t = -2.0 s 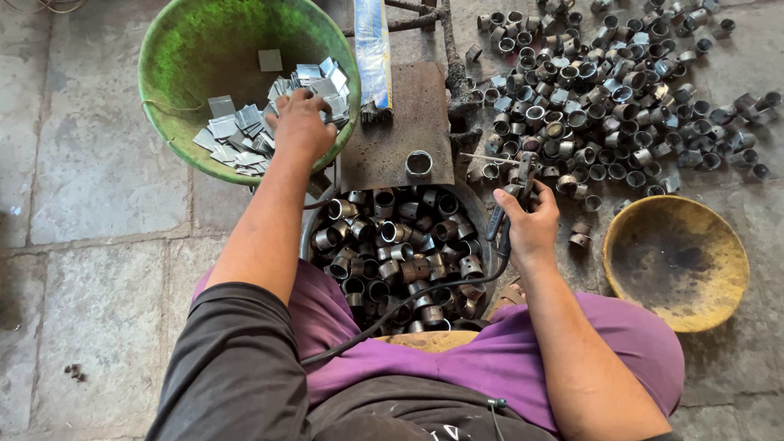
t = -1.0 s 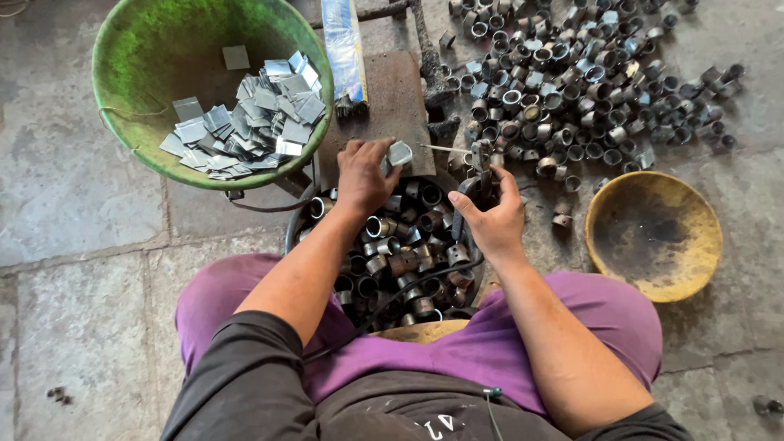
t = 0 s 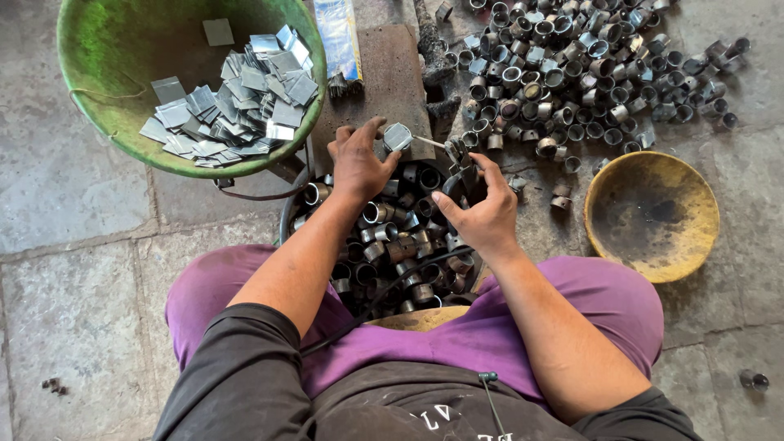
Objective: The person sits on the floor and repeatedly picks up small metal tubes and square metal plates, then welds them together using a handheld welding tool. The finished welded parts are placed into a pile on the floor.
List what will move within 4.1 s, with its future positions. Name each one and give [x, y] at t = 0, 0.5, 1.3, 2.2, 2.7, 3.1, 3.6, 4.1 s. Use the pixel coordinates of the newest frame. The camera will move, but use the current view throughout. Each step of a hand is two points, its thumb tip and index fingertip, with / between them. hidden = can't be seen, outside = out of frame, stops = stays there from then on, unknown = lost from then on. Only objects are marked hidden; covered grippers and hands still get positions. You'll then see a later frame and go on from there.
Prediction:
handheld welding electrode holder: [461, 179] [459, 179] [457, 178] [457, 182] [462, 184] [444, 179] [432, 182] [436, 181]
left hand: [398, 157]/[384, 118] [399, 157]/[384, 119] [400, 156]/[391, 145] [400, 162]/[390, 146] [398, 167]/[388, 147] [374, 139]/[371, 112] [357, 124]/[353, 100] [357, 129]/[350, 98]
right hand: [435, 194]/[468, 157] [435, 197]/[467, 158] [434, 196]/[466, 157] [430, 199]/[465, 162] [438, 195]/[473, 160] [418, 203]/[455, 161] [406, 207]/[438, 163] [410, 204]/[439, 165]

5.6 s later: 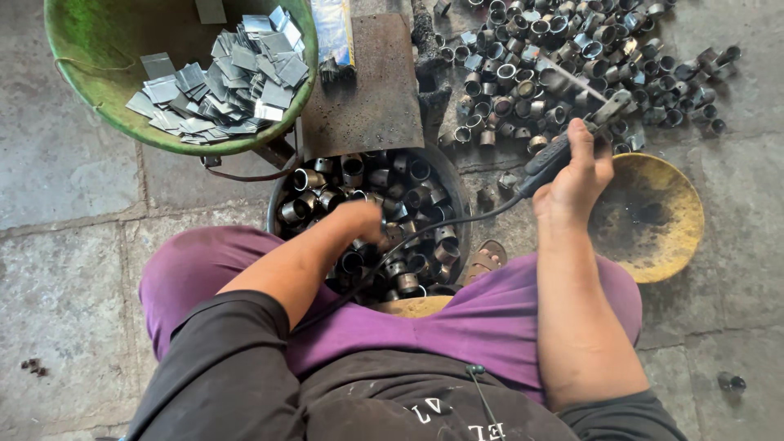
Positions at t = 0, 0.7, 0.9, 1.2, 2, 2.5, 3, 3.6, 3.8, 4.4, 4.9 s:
handheld welding electrode holder: [561, 149] [536, 155] [532, 154] [531, 157] [529, 161] [502, 150] [481, 145] [460, 157] [458, 158] [455, 159] [453, 162]
short metal tube: [390, 233] [385, 139] [385, 138] [384, 139] [387, 132] stops
square metal plate: [293, 71] [293, 71] [293, 71] [293, 71] [301, 82] [390, 128] stops
left hand: [383, 243]/[382, 230] [387, 133]/[380, 123] [386, 129]/[378, 121] [385, 129]/[381, 121] [303, 100]/[292, 76] [389, 144]/[382, 117] [389, 144]/[377, 101] [392, 144]/[378, 98] [392, 141]/[387, 124] [393, 140]/[387, 131] [392, 134]/[386, 124]
right hand: [579, 124]/[579, 125] [544, 131]/[553, 127] [538, 133]/[548, 129] [536, 136]/[548, 128] [528, 141]/[540, 136] [493, 145]/[510, 134] [452, 161]/[483, 140] [429, 178]/[466, 146] [427, 179]/[464, 146] [424, 181]/[460, 148] [423, 183]/[459, 149]

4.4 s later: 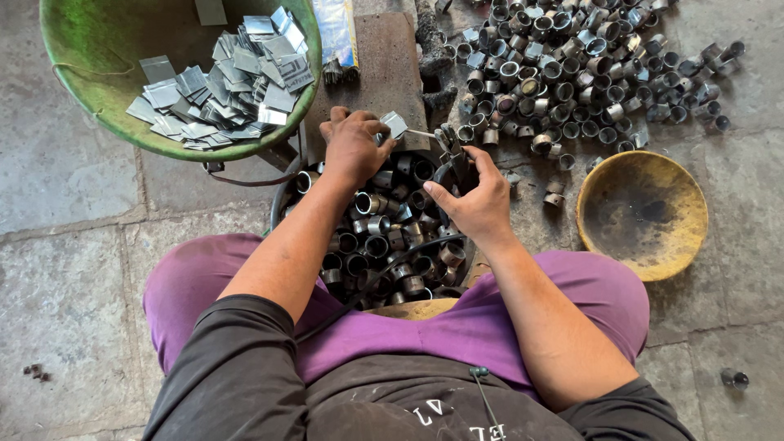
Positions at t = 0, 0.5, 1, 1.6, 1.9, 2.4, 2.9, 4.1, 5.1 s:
handheld welding electrode holder: [456, 163] [454, 166] [455, 166] [436, 165] [434, 166] [433, 168] [453, 157] [563, 148] [574, 147]
short metal tube: hidden hidden hidden hidden hidden hidden hidden [422, 190] [417, 171]
left hand: [393, 143]/[386, 134] [392, 138]/[385, 127] [394, 147]/[385, 123] [355, 99]/[349, 83] [353, 95]/[346, 79] [355, 97]/[349, 81] [353, 101]/[346, 78] [422, 201]/[440, 172] [416, 178]/[412, 167]
right hand: [425, 185]/[461, 151] [424, 187]/[459, 153] [426, 183]/[457, 153] [409, 192]/[444, 150] [405, 193]/[441, 148] [403, 191]/[435, 153] [424, 180]/[454, 148] [598, 118]/[570, 126] [606, 121]/[581, 128]

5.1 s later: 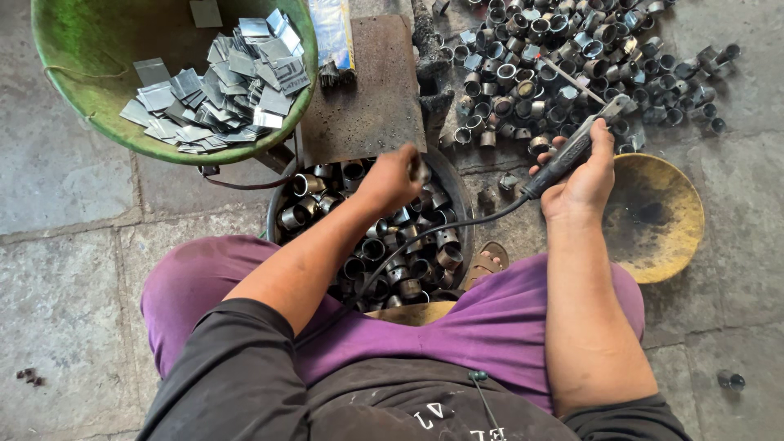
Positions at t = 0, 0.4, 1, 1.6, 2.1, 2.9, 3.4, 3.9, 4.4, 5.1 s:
handheld welding electrode holder: [573, 149] [568, 153] [560, 160] [558, 162] [542, 158] [499, 156] [487, 153] [472, 152] [462, 154] [457, 155]
short metal tube: [418, 172] [394, 138] stops
square metal plate with printed lettering: [290, 75] [290, 75] [290, 75] [303, 81] [394, 132] stops
left hand: [418, 179]/[413, 168] [390, 132]/[387, 120] [393, 126]/[385, 114] [310, 103]/[311, 76] [395, 152]/[395, 119] [391, 152]/[385, 114] [392, 151]/[389, 135] [390, 147]/[388, 137] [394, 150]/[390, 136] [399, 158]/[387, 144]
right hand: [604, 124]/[581, 131] [597, 127]/[575, 136] [589, 131]/[571, 137] [583, 134]/[570, 140] [560, 132]/[551, 140] [487, 154]/[504, 140] [468, 157]/[497, 135] [446, 167]/[484, 140] [432, 172]/[472, 138] [429, 174]/[469, 139]

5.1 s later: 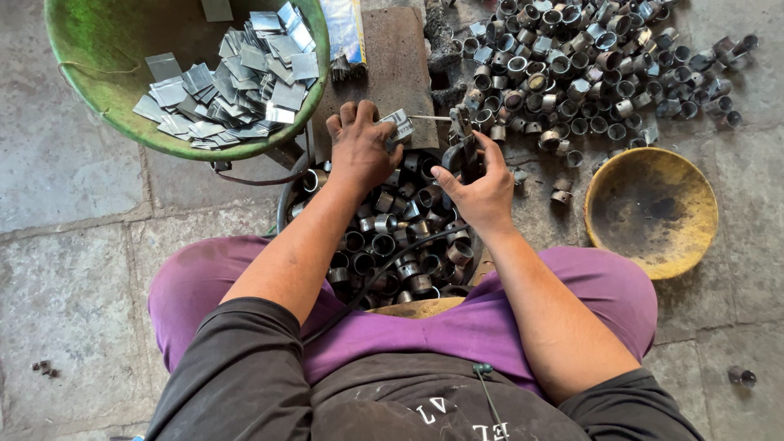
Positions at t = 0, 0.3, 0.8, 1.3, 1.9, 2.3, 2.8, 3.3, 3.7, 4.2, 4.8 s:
handheld welding electrode holder: [461, 151] [460, 154] [481, 145] [444, 170] [413, 199] [413, 197] [415, 197] [490, 148] [531, 148] [547, 143] [612, 147]
short metal tube: [396, 134] [396, 134] [396, 134] [396, 134] [396, 134] [396, 134] [400, 133] [404, 133] [407, 133] [420, 156] hidden
square metal plate with printed lettering: [397, 125] [398, 126] [399, 129] [400, 127] [400, 127] [400, 127] [400, 127] [400, 127] [408, 124] [420, 150] hidden
left hand: [401, 154]/[389, 139] [399, 153]/[387, 144] [398, 152]/[394, 139] [359, 99]/[358, 77] [336, 83]/[335, 63] [339, 85]/[337, 64] [343, 85]/[338, 63] [357, 92]/[356, 73] [408, 156]/[404, 88] [410, 174]/[427, 99] [396, 189]/[389, 185]
right hand: [432, 171]/[473, 134] [432, 172]/[471, 136] [450, 158]/[492, 129] [415, 200]/[455, 154] [397, 220]/[415, 176] [394, 217]/[415, 173] [394, 217]/[415, 180] [459, 157]/[496, 131] [521, 137]/[548, 129] [538, 134]/[564, 127] [637, 119]/[648, 118]

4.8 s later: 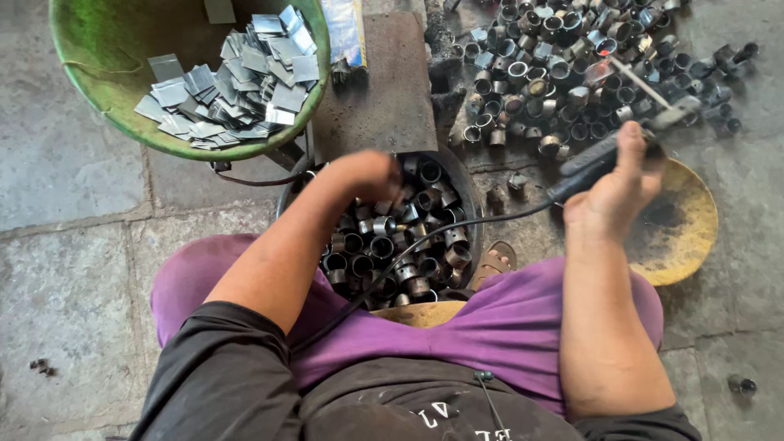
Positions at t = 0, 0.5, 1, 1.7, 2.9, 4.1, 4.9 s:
handheld welding electrode holder: [609, 157] [587, 154] [584, 154] [582, 155] [574, 160] [557, 165] [534, 160]
short metal tube: hidden hidden hidden [443, 170] [418, 136] [409, 138] [409, 138]
square metal plate: [305, 69] [305, 69] [305, 69] [305, 69] [305, 69] [346, 72] [412, 130]
left hand: [397, 196]/[390, 192] [366, 201]/[373, 186] [399, 191]/[378, 149] [443, 172]/[455, 162] [403, 128]/[410, 111] [348, 98]/[344, 83] [410, 150]/[400, 115]
right hand: [633, 129]/[646, 128] [597, 131]/[613, 124] [589, 133]/[604, 129] [587, 134]/[601, 129] [577, 135]/[594, 128] [557, 142]/[574, 137] [523, 149]/[544, 140]

